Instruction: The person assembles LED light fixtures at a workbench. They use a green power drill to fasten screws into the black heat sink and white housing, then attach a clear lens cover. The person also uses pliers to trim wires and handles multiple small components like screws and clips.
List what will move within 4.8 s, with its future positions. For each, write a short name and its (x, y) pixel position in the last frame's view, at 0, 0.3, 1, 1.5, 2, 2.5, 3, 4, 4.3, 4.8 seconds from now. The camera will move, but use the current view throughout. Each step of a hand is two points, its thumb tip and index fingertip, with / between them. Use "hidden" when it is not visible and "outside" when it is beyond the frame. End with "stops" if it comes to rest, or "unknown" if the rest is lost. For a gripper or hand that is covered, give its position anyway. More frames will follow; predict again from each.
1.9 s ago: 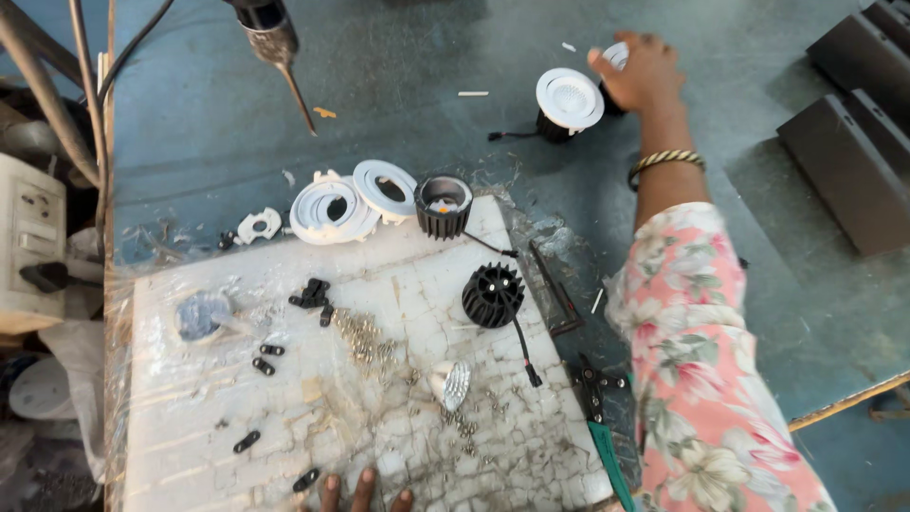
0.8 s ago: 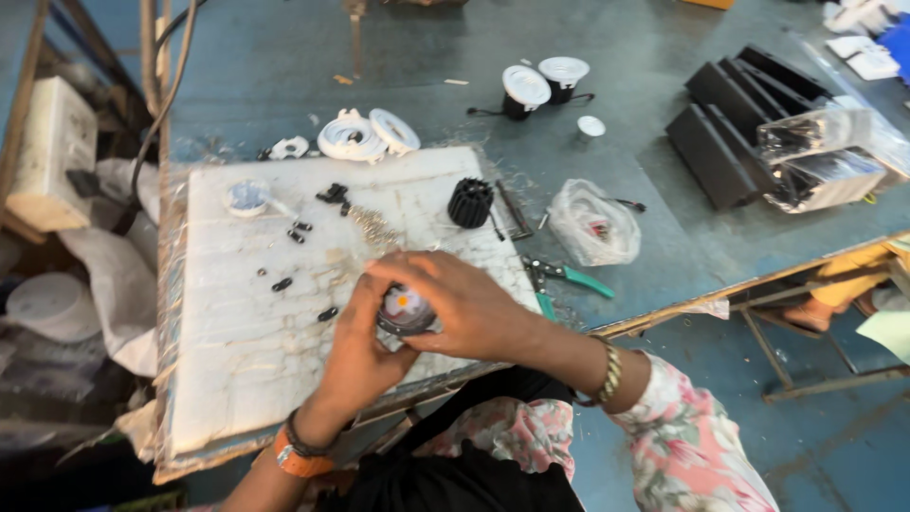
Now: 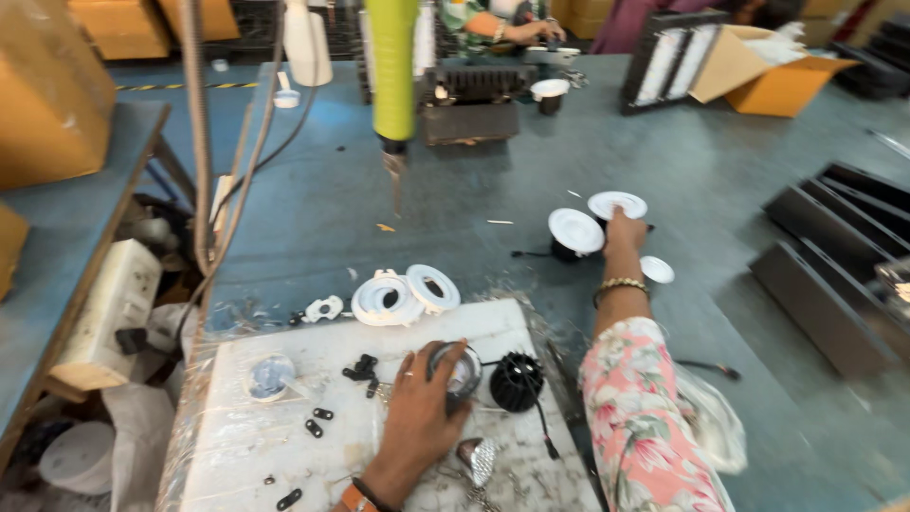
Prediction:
downlight with white trim and black heat sink: (617, 213) (666, 169) outside outside outside outside outside outside outside outside
green electric screwdriver: (392, 71) (392, 71) (392, 71) (392, 71) (392, 71) (392, 71) (392, 71) (288, 150) outside outside
left hand: (469, 402)/(462, 343) (470, 402)/(461, 351) outside outside outside outside outside outside outside outside
right hand: (622, 199)/(637, 218) (675, 171)/(672, 159) outside outside outside outside outside (374, 71)/(352, 53) outside/(527, 491) outside

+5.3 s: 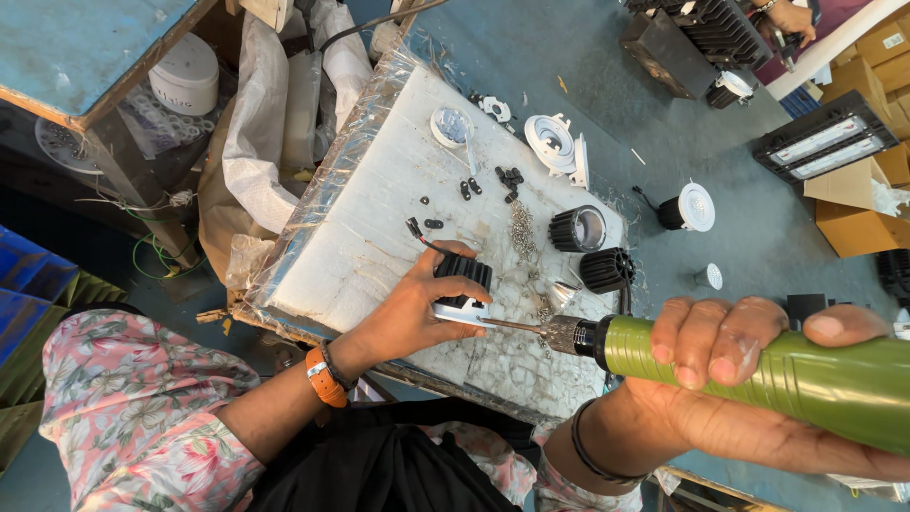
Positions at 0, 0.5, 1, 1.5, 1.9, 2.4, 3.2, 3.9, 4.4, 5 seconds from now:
green electric screwdriver: (754, 366) (751, 367) (746, 371) (746, 364) (719, 325) (728, 336) (764, 338) (729, 292) (714, 292) (730, 293)
left hand: (481, 339)/(483, 304) (479, 338)/(483, 301) (478, 337)/(484, 302) (478, 334)/(483, 300) (482, 328)/(485, 294) (483, 324)/(484, 290) (483, 329)/(484, 293) (486, 318)/(483, 285) (488, 325)/(489, 290) (489, 326)/(489, 292)
right hand: outside/(792, 352) outside/(798, 355) outside/(777, 346) outside/(766, 324) outside/(762, 313) outside/(785, 326) outside/(779, 302) outside/(790, 265) outside/(801, 287) outside/(785, 283)

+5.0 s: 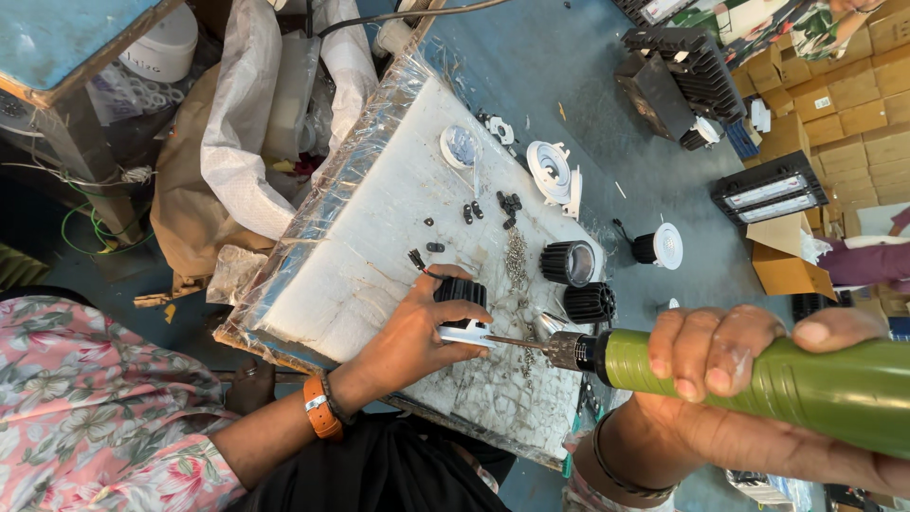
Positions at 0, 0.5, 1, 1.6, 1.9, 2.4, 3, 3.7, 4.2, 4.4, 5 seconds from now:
downlight with white trim and black heat sink: (461, 311) (459, 309) (433, 318) (456, 314) (446, 316) stops
green electric screwdriver: (754, 380) (764, 358) (724, 296) (795, 287) (823, 286) (896, 350) (888, 342) (841, 410) (895, 474) (882, 451) outside
left hand: (481, 357)/(485, 322) (478, 357)/(486, 320) (453, 368)/(471, 331) (489, 360)/(493, 327) (456, 330)/(448, 291) (500, 263)/(497, 256) (525, 243)/(520, 244) (493, 336)/(497, 323) (564, 501)/(564, 484) (584, 493)/(586, 481) (499, 465)/(502, 449)
right hand: outside/(778, 358) outside/(867, 324) (814, 367)/(751, 275) (813, 351)/(735, 262) (851, 342)/(763, 248) (897, 411)/(827, 314) (889, 403)/(808, 305) outside/(852, 392) (894, 478)/(899, 489) outside/(851, 428) outside

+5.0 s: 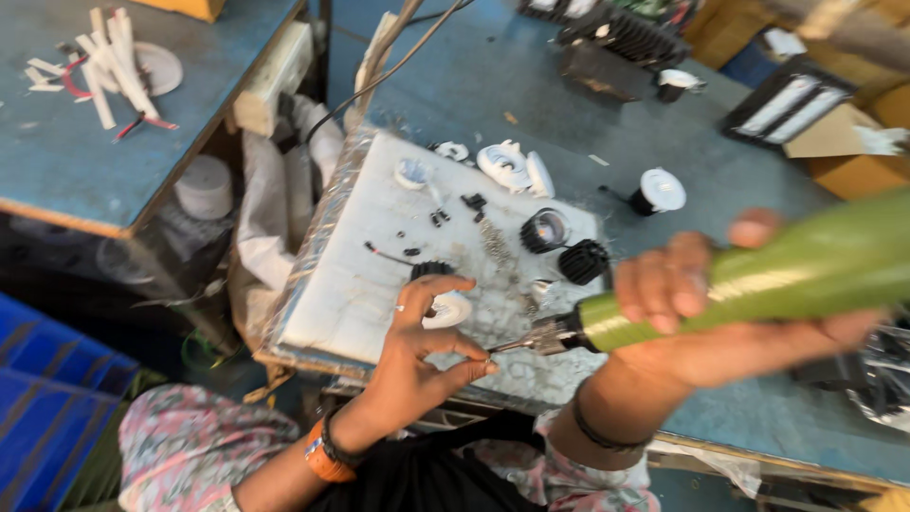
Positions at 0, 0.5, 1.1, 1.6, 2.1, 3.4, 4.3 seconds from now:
downlight with white trim and black heat sink: (438, 296) (438, 296) (438, 296) (443, 284) (452, 279) (461, 281) (464, 287)
green electric screwdriver: (746, 284) (719, 305) (706, 293) (649, 181) (596, 172) (589, 175) (678, 141)
tiny metal screw: (489, 354) (462, 348) (462, 342) (456, 262) (449, 249) hidden hidden
left hand: (488, 374)/(481, 357) (465, 360)/(450, 347) (465, 352)/(451, 343) (465, 311)/(456, 276) (466, 288)/(456, 272) (468, 290)/(461, 260) (474, 305)/(472, 273)
right hand: (886, 314)/(744, 252) (889, 365)/(765, 296) (884, 353)/(757, 259) (800, 239)/(657, 165) (705, 189)/(648, 157) (731, 192)/(608, 145) (789, 137)/(709, 106)

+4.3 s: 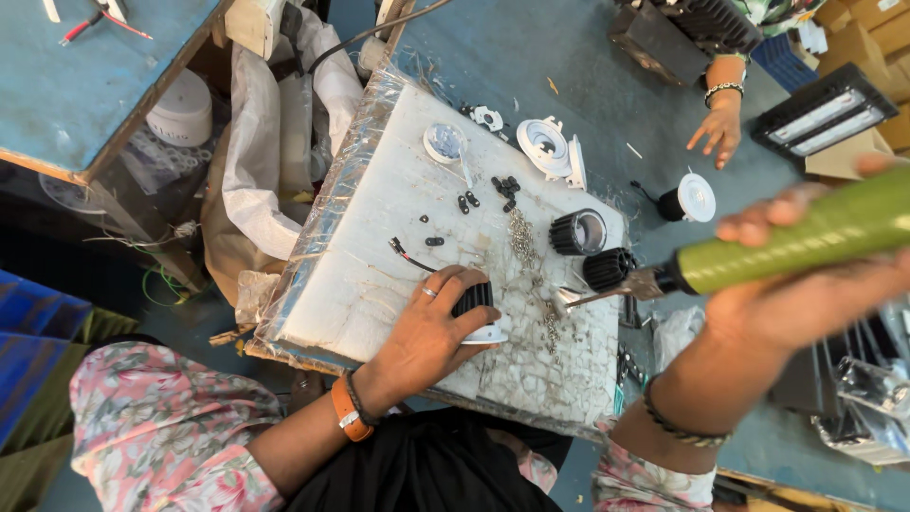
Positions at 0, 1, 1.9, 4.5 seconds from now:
downlight with white trim and black heat sink: (473, 311) (478, 305) (469, 361) (736, 179)
green electric screwdriver: (789, 242) (721, 223) (804, 12) (804, 12)
left hand: (488, 349)/(494, 315) (458, 303)/(519, 322) (448, 348)/(462, 301) (458, 327)/(463, 288)
right hand: outside/(829, 202) (851, 301)/(779, 222) (675, 429)/(718, 299) (751, 173)/(761, 199)

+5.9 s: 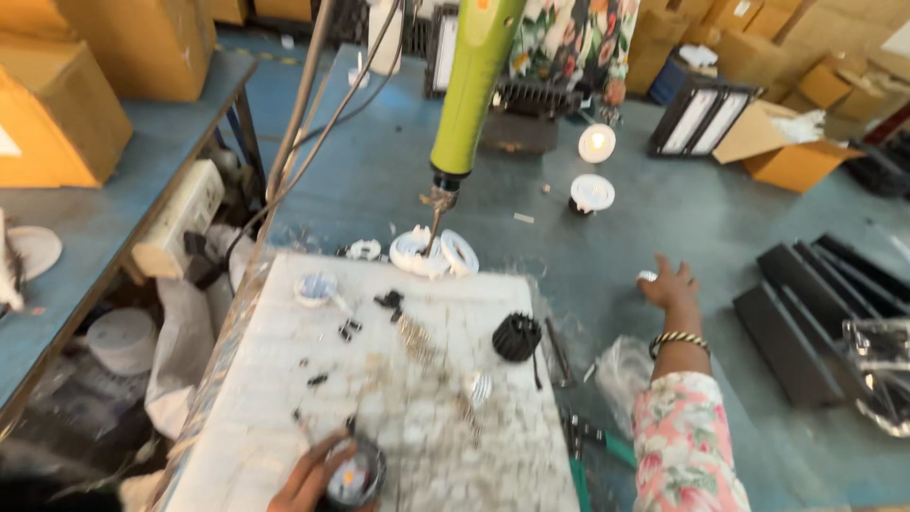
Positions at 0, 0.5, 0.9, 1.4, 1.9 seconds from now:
black finned heat sink with yellow LED: (353, 472) (349, 484) (346, 494) (342, 508) (341, 508)
small silver reflector cup: (647, 279) (637, 264) (578, 334) (464, 470) (367, 508)
right hand: (633, 274)/(657, 245) (627, 270)/(638, 249) outside (469, 499)/(472, 435) outside/(347, 479)

